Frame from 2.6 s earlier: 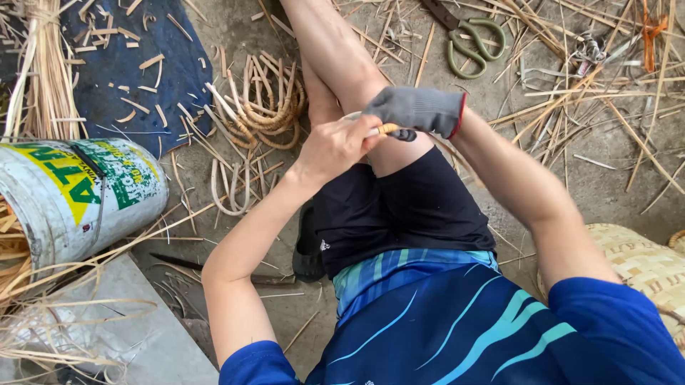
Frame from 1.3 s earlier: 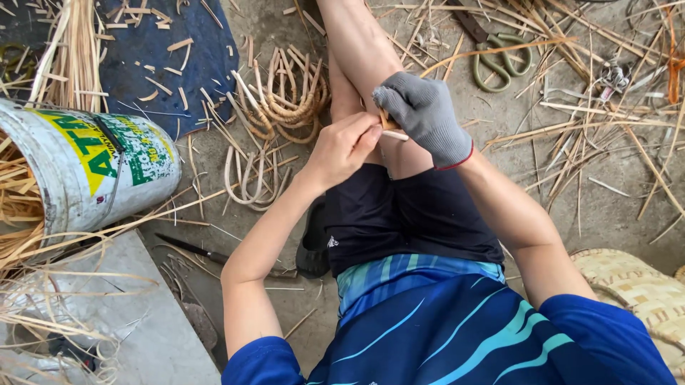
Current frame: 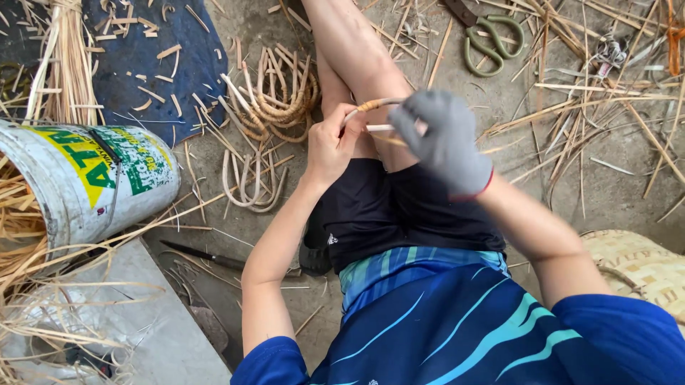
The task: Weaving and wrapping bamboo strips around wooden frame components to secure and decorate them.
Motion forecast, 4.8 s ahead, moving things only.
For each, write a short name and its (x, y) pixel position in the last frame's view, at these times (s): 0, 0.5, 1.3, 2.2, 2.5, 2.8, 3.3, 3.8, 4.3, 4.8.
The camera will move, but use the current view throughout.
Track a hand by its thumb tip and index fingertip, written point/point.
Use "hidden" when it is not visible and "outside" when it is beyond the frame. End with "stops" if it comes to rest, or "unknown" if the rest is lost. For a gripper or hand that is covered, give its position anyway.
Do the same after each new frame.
U-shaped wooden handle frame: (366, 107) (390, 129) (382, 109) (406, 127) (387, 108) (394, 108) (403, 131) (390, 102) (400, 125) (393, 100)
thin bamboo wrapping strip: (394, 141) (384, 121) (377, 139) (414, 125) (403, 130) (388, 134) (410, 127) (383, 126) (401, 117) (385, 124)
left hand: (362, 114)/(361, 115) (390, 139)/(385, 132) (369, 113)/(368, 117) (410, 135)/(390, 120) (383, 117)/(374, 116) (381, 111)/(383, 120) (405, 138)/(383, 116) (374, 107)/(382, 114) (405, 132)/(387, 115) (376, 110)/(379, 110)
right hand: (388, 115)/(402, 109) (374, 99)/(386, 101) (375, 169)/(385, 158) (382, 101)/(396, 112) (392, 83)/(400, 78) (383, 165)/(390, 143) (376, 104)/(397, 114) (379, 153)/(390, 130) (382, 91)/(402, 96) (394, 136)/(395, 116)

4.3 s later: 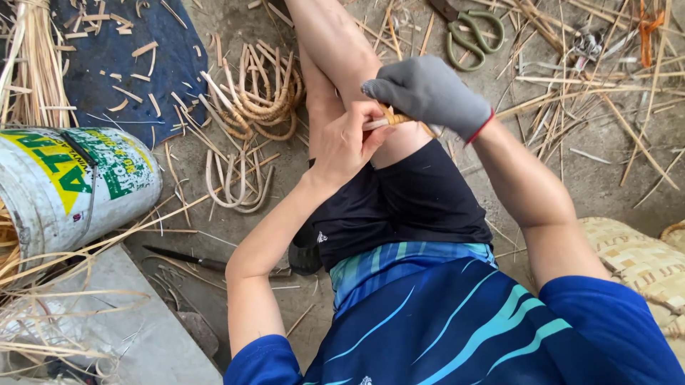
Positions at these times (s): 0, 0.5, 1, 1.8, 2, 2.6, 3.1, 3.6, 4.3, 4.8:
U-shaped wooden handle frame: (389, 121) (380, 95) (396, 118) (304, 77) (347, 83) (376, 113) (371, 113) (348, 74) (380, 121) (339, 59)
thin bamboo wrapping strip: (390, 112) (374, 120) (392, 111) (364, 134) (359, 52) (407, 214) (408, 166) (345, 113) (422, 207) (338, 108)
left hand: (394, 127)/(375, 111) (364, 105)/(367, 106) (401, 127)/(387, 117) (291, 90)/(289, 92) (341, 94)/(334, 94) (365, 121)/(376, 118) (369, 125)/(355, 111) (327, 87)/(338, 88) (382, 125)/(364, 112) (324, 70)/(329, 82)
right hand: (370, 87)/(389, 91) (383, 131)/(383, 112) (375, 95)/(396, 96) outside (348, 154)/(346, 101) (353, 58)/(363, 61) (359, 72)/(358, 70) (344, 157)/(351, 135) (345, 95)/(360, 98) (338, 134)/(335, 107)

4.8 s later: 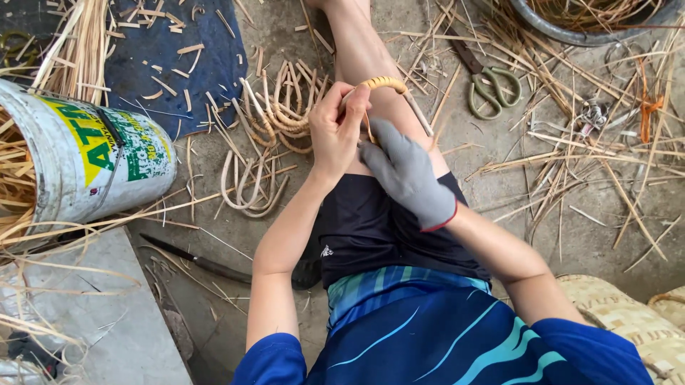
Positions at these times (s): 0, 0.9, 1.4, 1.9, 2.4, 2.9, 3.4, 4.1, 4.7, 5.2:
U-shaped wooden handle frame: (378, 83) (405, 137) (400, 121) (371, 79) (398, 122) (416, 136) (384, 88) (418, 134) (387, 87) (404, 121)
thin bamboo wrapping strip: (369, 126) (404, 132) (398, 117) (409, 203) (526, 124) (409, 127) (385, 113) (410, 127) (379, 120) (402, 113)
left hand: (363, 90)/(363, 102) (405, 144)/(407, 126) (398, 138)/(387, 124) (361, 92)/(357, 97) (391, 116)/(396, 116) (411, 146)/(397, 127) (362, 99)/(374, 102) (419, 144)/(399, 114) (367, 90)/(375, 101) (397, 116)/(392, 122)
right hand: (365, 150)/(366, 124) (391, 108)/(398, 103) (393, 83)/(395, 75) (385, 125)/(376, 127) (389, 119)/(413, 106) (391, 100)/(409, 111) (389, 123)/(397, 119) (392, 94)/(409, 107) (381, 152)/(387, 134) (388, 90)/(397, 92)

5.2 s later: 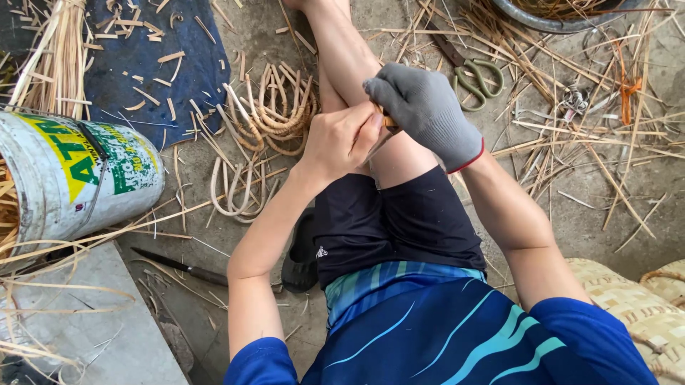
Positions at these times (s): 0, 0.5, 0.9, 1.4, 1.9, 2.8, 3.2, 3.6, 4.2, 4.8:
U-shaped wooden handle frame: (385, 120) (369, 103) (366, 97) (357, 102) (370, 121) (358, 127) (368, 147) (381, 170) (349, 102) (364, 115)
thin bamboo wrapping strip: (382, 112) (382, 98) (382, 106) (385, 115) (378, 129) (375, 144) (369, 145) (425, 145) (374, 130) (389, 212)
left hand: (377, 115)/(373, 122) (378, 113)/(382, 100) (381, 115)/(388, 97) (373, 114)/(370, 96) (363, 131)/(359, 121) (356, 130)/(355, 120) (355, 147)/(360, 140) (383, 172)/(387, 164) (361, 111)/(359, 100) (369, 124)/(360, 114)
right hand: (367, 90)/(376, 91) (402, 71)/(397, 78) (394, 116)/(390, 91) (393, 123)/(375, 102) (390, 136)/(371, 126) (398, 173)/(408, 162) (391, 147)/(384, 142) (483, 100)/(473, 99) (386, 168)/(382, 124) (381, 128)/(361, 109)

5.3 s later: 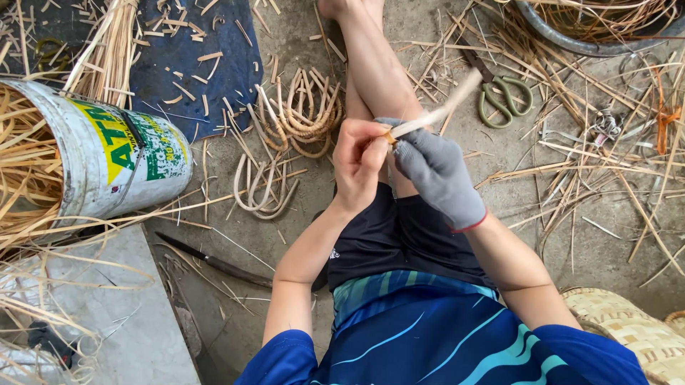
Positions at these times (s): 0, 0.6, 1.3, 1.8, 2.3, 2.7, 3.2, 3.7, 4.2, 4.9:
U-shaped wooden handle frame: (394, 133) (393, 142) (394, 171) (382, 117) (383, 183) (384, 135) (375, 109) (384, 123) (382, 167) (384, 146)
thin bamboo wrapping strip: (392, 141) (421, 139) (415, 145) (397, 132) (402, 163) (402, 155) (403, 145) (395, 150) (409, 149) (426, 211)
left hand: (381, 141)/(380, 132) (387, 149)/(391, 137) (399, 172)/(399, 162) (380, 126)/(376, 117) (380, 171)/(382, 169) (387, 135)/(385, 127) (382, 114)/(370, 97) (379, 127)/(378, 117) (385, 170)/(382, 145) (387, 153)/(388, 142)
right hand: (401, 145)/(387, 124) (428, 148)/(433, 137) (438, 133)/(433, 110) (412, 166)/(403, 149) (418, 166)/(405, 153) (421, 186)/(422, 176) (423, 176)/(402, 168) (408, 185)/(393, 183) (427, 151)/(430, 135) (401, 178)/(383, 157)

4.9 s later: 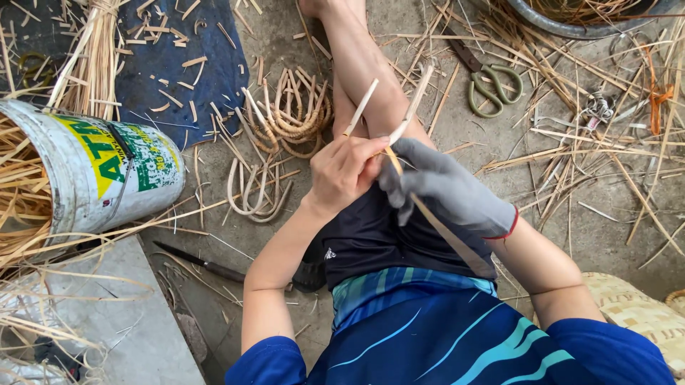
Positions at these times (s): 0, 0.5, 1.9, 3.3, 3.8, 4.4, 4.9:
U-shaped wooden handle frame: (377, 143) (386, 144) (380, 143) (379, 190) (373, 166) (373, 154) (381, 235)
thin bamboo wrapping strip: (423, 209) (391, 157) (385, 165) (403, 161) (384, 174) (396, 169) (404, 228)
left hand: (381, 151)/(381, 140) (369, 146)/(383, 139) (367, 148)/(367, 142) (383, 196)/(381, 172) (365, 168)/(367, 161) (381, 156)/(377, 148) (383, 232)/(391, 229)
right hand: (396, 175)/(377, 154) (395, 159)/(381, 154) (388, 158)/(376, 137) (423, 150)/(423, 138) (400, 185)/(398, 179) (414, 205)/(396, 191) (415, 227)/(411, 232)

